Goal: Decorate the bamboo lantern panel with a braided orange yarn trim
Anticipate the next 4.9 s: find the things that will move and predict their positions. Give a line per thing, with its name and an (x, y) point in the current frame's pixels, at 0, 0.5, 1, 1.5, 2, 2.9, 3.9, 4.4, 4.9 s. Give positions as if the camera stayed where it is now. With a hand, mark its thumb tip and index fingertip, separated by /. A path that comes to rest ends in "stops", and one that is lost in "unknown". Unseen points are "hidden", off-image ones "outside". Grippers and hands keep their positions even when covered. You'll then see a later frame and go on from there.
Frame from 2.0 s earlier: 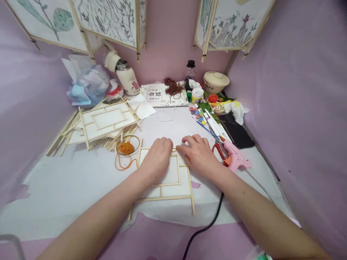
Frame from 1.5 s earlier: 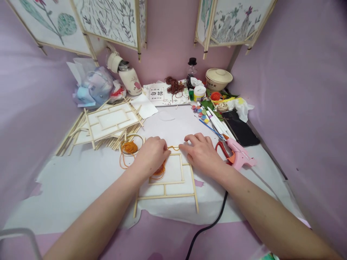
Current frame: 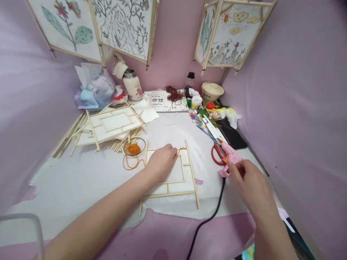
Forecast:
pink hot glue gun: (229, 156) (227, 154) (205, 140) (205, 152) (203, 156) stops
left hand: (176, 155)/(175, 158) (176, 157)/(174, 160) (176, 157)/(175, 161) (176, 160)/(176, 164) (174, 164)/(176, 165) stops
right hand: (228, 162)/(234, 172) (220, 158)/(226, 170) (195, 148)/(192, 150) (199, 157)/(201, 167) (198, 162)/(206, 174) (197, 161)/(206, 173) (198, 162)/(205, 173) (194, 162)/(202, 173) (195, 162)/(203, 173)

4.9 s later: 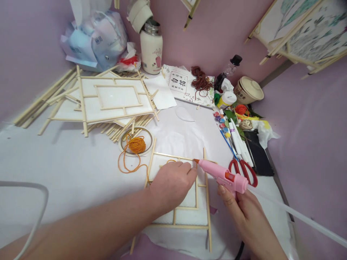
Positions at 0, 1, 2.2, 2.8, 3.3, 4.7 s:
pink hot glue gun: (224, 176) (221, 175) (217, 175) (262, 166) (228, 157) (225, 152)
loose orange yarn bundle: (171, 162) (171, 162) (171, 162) (171, 161) hidden (171, 186)
left hand: (187, 177)/(192, 172) (188, 177)/(191, 174) (188, 178)/(192, 176) (185, 176)/(189, 175) (191, 174)/(189, 174) (194, 151)/(192, 151)
right hand: (221, 189)/(225, 203) (216, 189)/(221, 204) (214, 189)/(213, 196) (256, 171)/(242, 167) (228, 156)/(222, 157) (208, 165)/(197, 162)

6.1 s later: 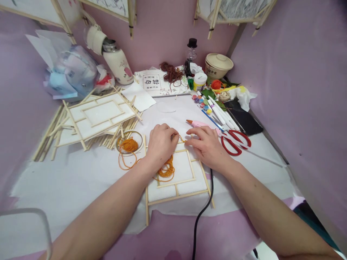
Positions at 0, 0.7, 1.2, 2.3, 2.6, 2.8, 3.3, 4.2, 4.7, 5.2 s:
loose orange yarn bundle: (167, 168) (167, 168) (168, 171) (171, 176) (172, 176) (172, 176) (169, 172) (166, 169) stops
left hand: (177, 134)/(178, 136) (177, 134)/(178, 136) (176, 140)/(177, 141) (181, 148)/(181, 148) (182, 148)/(181, 147) (182, 148)/(181, 147) (179, 144)/(178, 144) (179, 137)/(178, 139) stops

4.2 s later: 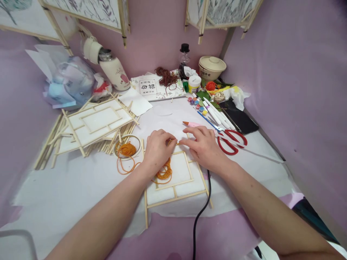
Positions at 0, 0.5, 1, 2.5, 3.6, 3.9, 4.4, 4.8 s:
loose orange yarn bundle: (164, 171) (165, 171) (165, 170) (165, 175) (167, 177) stops
left hand: (175, 140)/(175, 141) (175, 140)/(176, 141) (174, 140)/(176, 141) (173, 144)/(173, 146) (175, 148)/(173, 149) (174, 149)/(173, 151) (172, 150)/(171, 152) (172, 151)/(171, 153)
right hand: (192, 145)/(181, 144) (187, 146)/(180, 147) stops

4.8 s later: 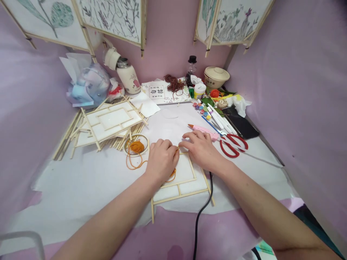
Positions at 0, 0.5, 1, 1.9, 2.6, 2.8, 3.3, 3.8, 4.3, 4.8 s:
pink hot glue gun: (207, 132) (207, 132) (207, 132) (207, 132) (207, 132) (207, 132) (207, 134) (208, 136) (209, 138) (215, 129)
loose orange yarn bundle: (172, 175) (172, 175) (172, 174) (172, 174) (173, 175) (173, 176) (170, 165) (169, 166) (170, 173) (171, 173)
right hand: (190, 147)/(180, 146) (193, 145)/(182, 140) (196, 144)/(188, 144) (188, 149)/(180, 148) (212, 152)/(210, 148) (213, 152)/(213, 149) (210, 150)/(220, 156) unknown

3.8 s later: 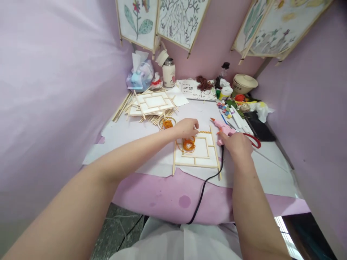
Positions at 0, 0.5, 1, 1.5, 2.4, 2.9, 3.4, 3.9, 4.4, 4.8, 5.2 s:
pink hot glue gun: (225, 131) (225, 133) (233, 123) (231, 125) (227, 139) (227, 140) (226, 140) (225, 140) (225, 139) (225, 139) (228, 139)
loose orange yarn bundle: (189, 144) (189, 148) (189, 148) (190, 151) (192, 152) hidden hidden hidden hidden hidden hidden
left hand: (196, 132)/(197, 129) (195, 132)/(195, 132) (195, 133)/(194, 134) (196, 137)/(194, 140) (194, 139)/(195, 141) (195, 140)/(196, 142) stops

